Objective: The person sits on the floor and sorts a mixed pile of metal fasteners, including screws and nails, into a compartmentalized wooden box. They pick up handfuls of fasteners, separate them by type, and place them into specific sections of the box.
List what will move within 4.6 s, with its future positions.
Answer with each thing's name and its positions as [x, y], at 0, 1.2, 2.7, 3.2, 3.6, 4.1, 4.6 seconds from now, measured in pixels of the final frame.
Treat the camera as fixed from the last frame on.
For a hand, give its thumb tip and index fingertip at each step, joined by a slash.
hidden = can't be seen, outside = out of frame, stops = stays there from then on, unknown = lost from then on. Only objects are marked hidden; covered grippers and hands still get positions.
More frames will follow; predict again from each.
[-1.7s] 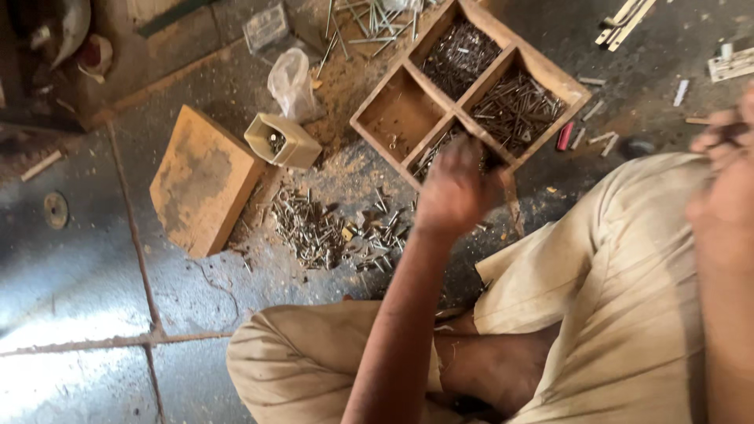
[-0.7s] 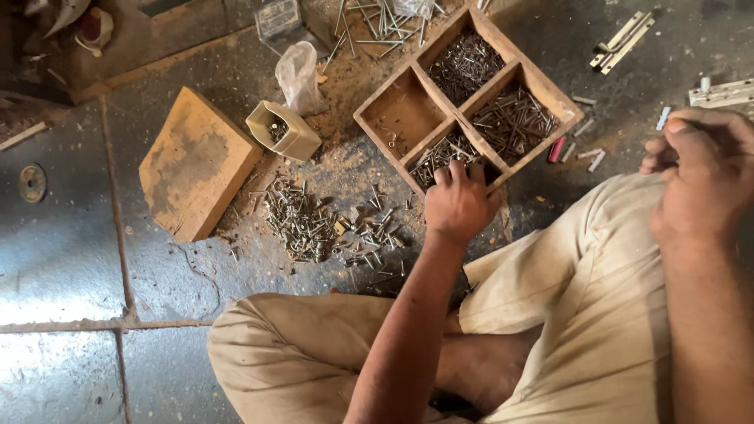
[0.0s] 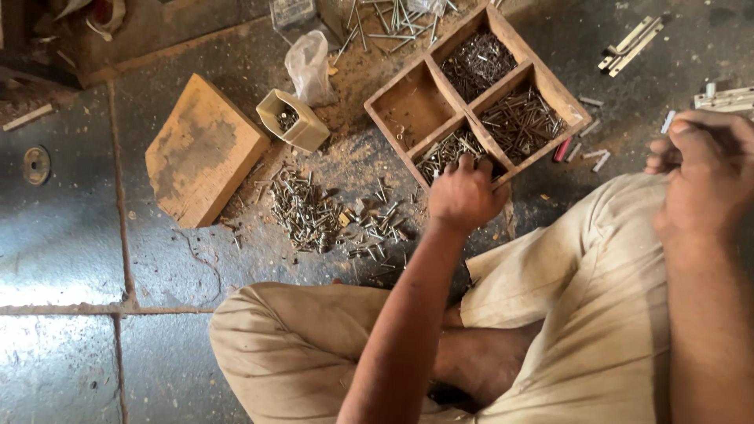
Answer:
wooden four-compartment box: [472, 107] [465, 112] [451, 110] [440, 113] [449, 121] stops
left hand: [507, 187]/[489, 167] [500, 200]/[469, 188] [453, 151]/[446, 174] [452, 154]/[447, 178] [452, 156]/[447, 180] [455, 159]/[448, 181] [357, 179]/[368, 189]
right hand: [676, 130]/[686, 129] [669, 144]/[668, 140] [487, 92]/[494, 90] [416, 100]/[417, 94] [413, 94]/[412, 95] [421, 109]/[416, 107] [427, 108]/[427, 105]

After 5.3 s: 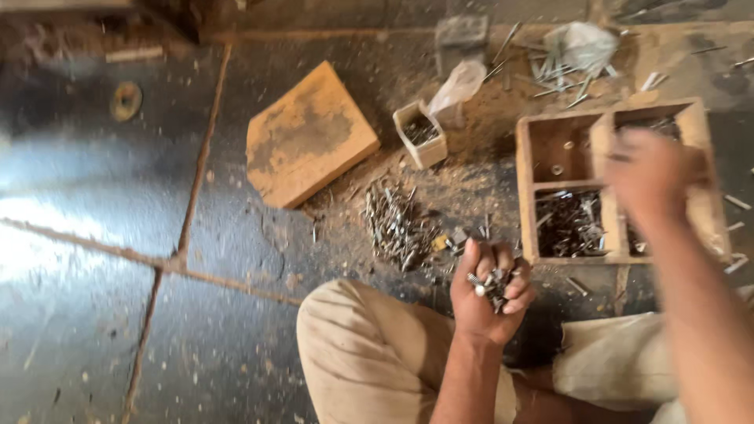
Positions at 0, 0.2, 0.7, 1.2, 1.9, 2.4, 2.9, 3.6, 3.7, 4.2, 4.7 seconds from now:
handful of mixed screws and nails: [495, 284] [488, 276] [458, 280] [443, 265] [459, 259] [457, 254] [461, 257] [461, 259] [463, 260] [459, 258] [472, 258]
left hand: [466, 240]/[480, 276] [457, 233]/[477, 264] [436, 249]/[450, 263] [419, 244]/[433, 247] [431, 233]/[464, 209] [425, 228]/[456, 204] [429, 235]/[460, 206] [427, 235]/[463, 211] [427, 233]/[466, 211] [426, 234]/[461, 212] [432, 228]/[470, 203]
right hand: [612, 169]/[622, 145] [647, 212]/[657, 195] [565, 294]/[589, 284] [534, 301]/[549, 298] [466, 258]/[469, 245] [568, 205]/[567, 212] [542, 271]/[558, 242] [703, 195]/[713, 192] [663, 207]/[669, 201] [465, 259]/[467, 240] [466, 225]/[468, 206]

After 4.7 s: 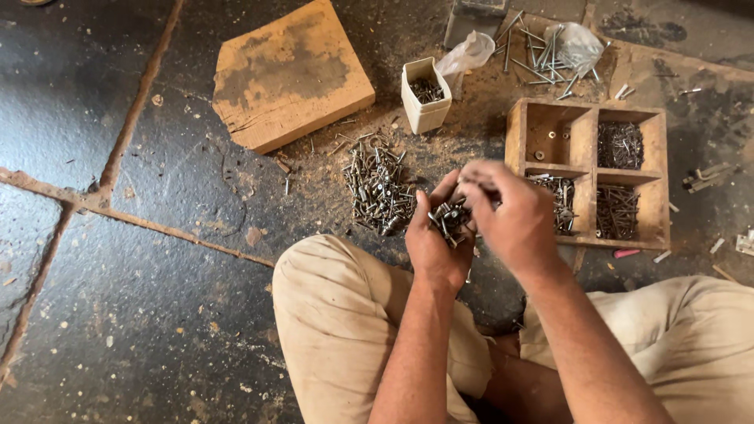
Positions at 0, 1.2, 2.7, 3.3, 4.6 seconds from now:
handful of mixed screws and nails: [450, 220] [460, 223] [471, 224] [471, 230] [471, 231]
left hand: [417, 187]/[456, 168] [411, 189]/[469, 189] [422, 188]/[474, 192] [423, 190]/[482, 193] [417, 190]/[480, 197]
right hand: [460, 183]/[465, 165] [449, 204]/[447, 182] [480, 208]/[475, 194] [467, 210]/[462, 188] [482, 202]/[482, 193]

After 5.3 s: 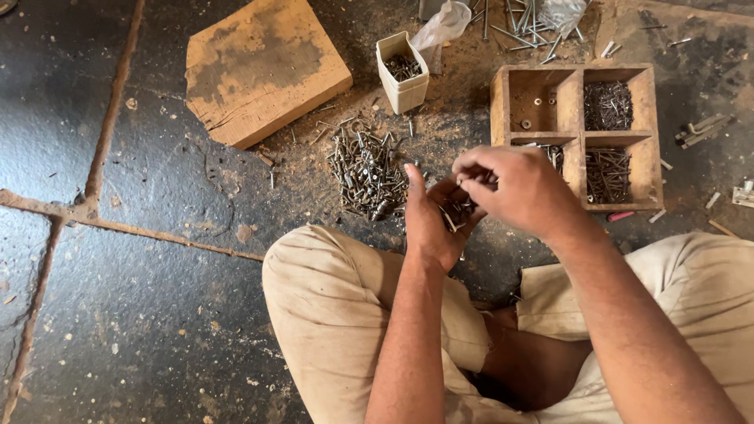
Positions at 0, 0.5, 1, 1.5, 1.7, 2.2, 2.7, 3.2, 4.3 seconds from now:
left hand: [402, 169]/[466, 175] [397, 170]/[466, 164] [398, 169]/[466, 165] [397, 169]/[472, 163] [398, 170]/[474, 162] [400, 168]/[471, 167] stops
right hand: [465, 179]/[461, 169] [456, 203]/[458, 188] [473, 193]/[475, 186] [475, 183]/[468, 159] [466, 219]/[460, 189] [472, 203]/[467, 188] [477, 184]/[476, 171] [474, 196]/[476, 180] [467, 202]/[470, 184]

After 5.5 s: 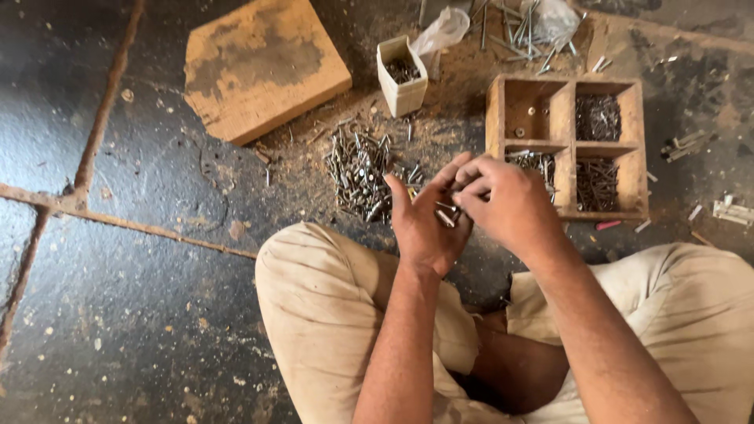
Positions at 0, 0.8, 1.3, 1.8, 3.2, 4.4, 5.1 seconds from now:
left hand: [380, 173]/[467, 155] [380, 176]/[461, 158] [381, 175]/[462, 158] [385, 175]/[472, 162] [631, 172]/[620, 166] [509, 189]/[507, 177] [524, 186]/[509, 146]
right hand: [456, 195]/[459, 177] [445, 222]/[443, 197] [458, 193]/[462, 181] [449, 209]/[446, 187] [641, 234]/[645, 237] [647, 219]/[644, 220] [649, 218]/[648, 214]

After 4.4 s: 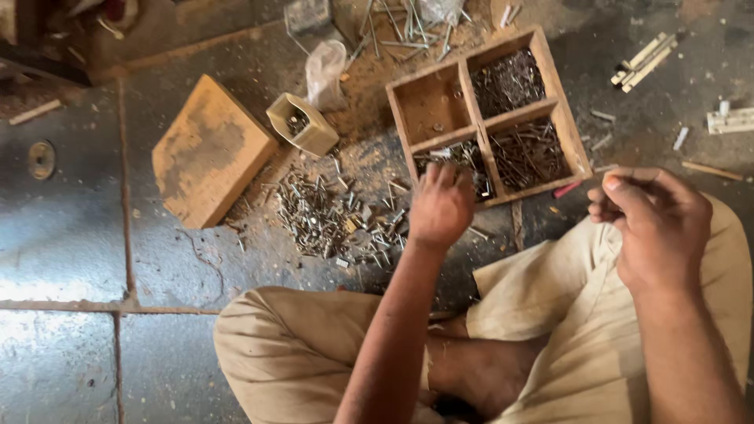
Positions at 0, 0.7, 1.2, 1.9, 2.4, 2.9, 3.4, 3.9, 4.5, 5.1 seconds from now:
left hand: [465, 185]/[463, 170] [475, 179]/[442, 144] [481, 176]/[450, 156] [480, 180]/[456, 141] [496, 186]/[460, 151] [505, 210]/[464, 168] [500, 207]/[466, 167] [478, 216]/[468, 174] [473, 217]/[466, 194] [470, 217]/[458, 195]

